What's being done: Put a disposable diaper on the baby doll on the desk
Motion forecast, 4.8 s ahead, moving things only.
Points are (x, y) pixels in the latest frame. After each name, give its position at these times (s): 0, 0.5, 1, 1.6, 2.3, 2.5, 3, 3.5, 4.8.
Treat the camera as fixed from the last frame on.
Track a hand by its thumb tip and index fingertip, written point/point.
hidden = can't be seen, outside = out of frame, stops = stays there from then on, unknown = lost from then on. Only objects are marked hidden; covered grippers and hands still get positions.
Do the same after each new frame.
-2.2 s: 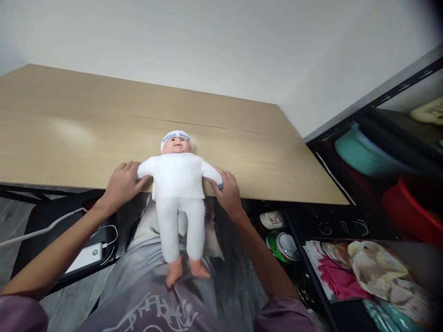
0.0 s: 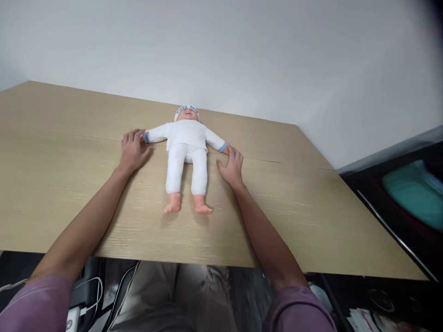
baby doll in white outfit: (187, 145) (187, 145) (187, 145) (187, 145) (187, 145) (187, 145) (187, 145) (187, 144) (184, 135)
white disposable diaper: (215, 290) (215, 290) (208, 292) (182, 295) (179, 271) (179, 274) (175, 248) (176, 245) hidden
left hand: (153, 146)/(146, 131) outside/(195, 324) (225, 322)/(215, 304) outside/(172, 326) (170, 306)/(168, 276) (172, 313)/(168, 279) (153, 213)/(165, 198) (188, 198)/(199, 201) (208, 172)/(215, 156)
right hand: (219, 160)/(227, 145) (216, 309)/(213, 303) (220, 300)/(219, 289) outside (197, 290)/(204, 264) (167, 263)/(174, 231) (163, 247)/(168, 217) (162, 248)/(169, 218) unknown

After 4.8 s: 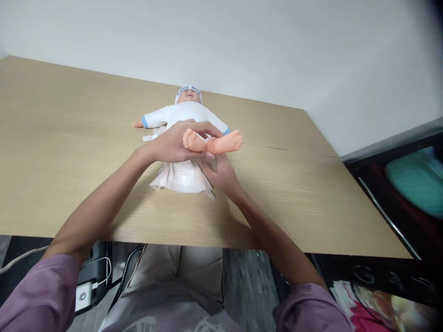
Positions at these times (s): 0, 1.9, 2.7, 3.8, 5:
baby doll in white outfit: (188, 118) (186, 138) stops
white disposable diaper: hidden (189, 142) (188, 151) stops
left hand: (214, 159)/(221, 142) (174, 123)/(172, 125) unknown

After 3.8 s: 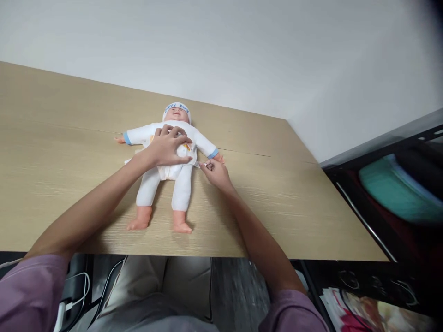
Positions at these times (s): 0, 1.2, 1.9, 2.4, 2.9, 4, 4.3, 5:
left hand: (190, 160)/(190, 144) (189, 162)/(191, 141) (152, 139)/(148, 141) (140, 162)/(130, 163) (151, 138)/(145, 148) (156, 155)/(156, 160) (164, 184)/(156, 183) (163, 178)/(158, 178)
right hand: (199, 161)/(207, 170) (188, 151)/(189, 143) (187, 163)/(184, 144) (153, 146)/(152, 140) (147, 149)/(150, 129) (167, 169)/(167, 169) (173, 189)/(172, 186) (170, 183)/(171, 180)

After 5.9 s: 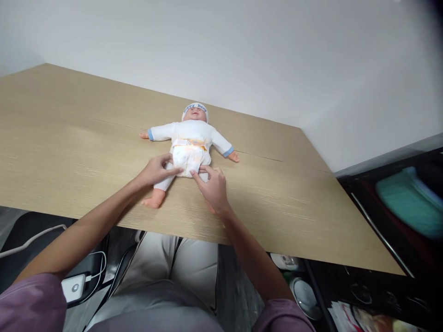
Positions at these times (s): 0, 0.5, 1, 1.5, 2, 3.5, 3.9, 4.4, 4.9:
baby doll in white outfit: (191, 140) (191, 140) (191, 140) (193, 143) (209, 270) (180, 311) (178, 309) (179, 322) (179, 303)
white disposable diaper: (190, 158) (190, 157) (191, 157) (191, 157) (237, 301) (199, 324) (199, 322) outside outside
left hand: (184, 170)/(178, 164) (184, 164)/(183, 161) (171, 161)/(173, 157) (175, 137)/(169, 128) (157, 286)/(153, 256) (196, 314)/(193, 302) (200, 322)/(202, 304) outside (214, 315)/(216, 300)
right hand: (192, 170)/(195, 173) (195, 168)/(199, 172) (212, 182)/(212, 170) (215, 145)/(217, 137) (236, 218)/(225, 201) (205, 278)/(201, 265) (213, 256)/(209, 252) (199, 290)/(192, 288) (215, 319)/(218, 321)

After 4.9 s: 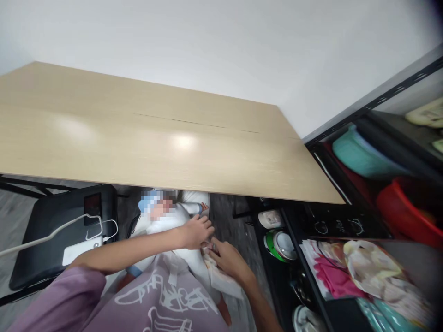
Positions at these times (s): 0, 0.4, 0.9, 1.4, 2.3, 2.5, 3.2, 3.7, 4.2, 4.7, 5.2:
baby doll in white outfit: (180, 240) (182, 237) (174, 236) (171, 236) (172, 242) (173, 243) (159, 257) (175, 242) (184, 184) (182, 161) (182, 129)
white disposable diaper: (213, 269) (222, 276) (214, 248) (208, 225) (203, 212) (204, 226) stops
left hand: (207, 245)/(208, 236) (207, 249)/(209, 237) (202, 242)/(206, 230) (194, 244)/(202, 224) (193, 265)/(198, 254) (194, 264)/(201, 253) (130, 252)/(126, 238) (135, 236)/(138, 218) (158, 169)/(152, 165) (160, 150)/(149, 147) (163, 122)/(153, 120)
right hand: (209, 250)/(211, 251) (209, 256)/(216, 265) unknown

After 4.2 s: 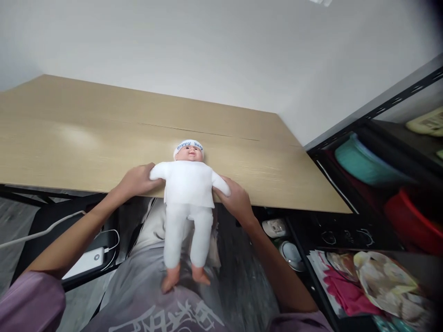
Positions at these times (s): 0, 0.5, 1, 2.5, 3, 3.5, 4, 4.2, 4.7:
baby doll in white outfit: (188, 194) (186, 170) (185, 138) (185, 121) stops
white disposable diaper: (214, 242) (214, 242) (214, 242) (214, 242) (203, 234) (207, 251) (184, 227) (179, 217) (183, 219)
left hand: (162, 179)/(155, 174) (164, 159)/(152, 156) (166, 131)/(156, 129) (168, 124)/(161, 116) (195, 233)/(192, 233) (209, 238)/(206, 239) (185, 230)/(180, 219) (179, 215)/(174, 212) (184, 225)/(179, 218)
right hand: (215, 187)/(216, 177) (208, 165)/(212, 161) (202, 139)/(208, 137) (210, 146)/(217, 134) (222, 228)/(221, 224) (214, 234)/(215, 231) (191, 226)/(198, 212) (192, 217)/(201, 201) (171, 195)/(174, 178)

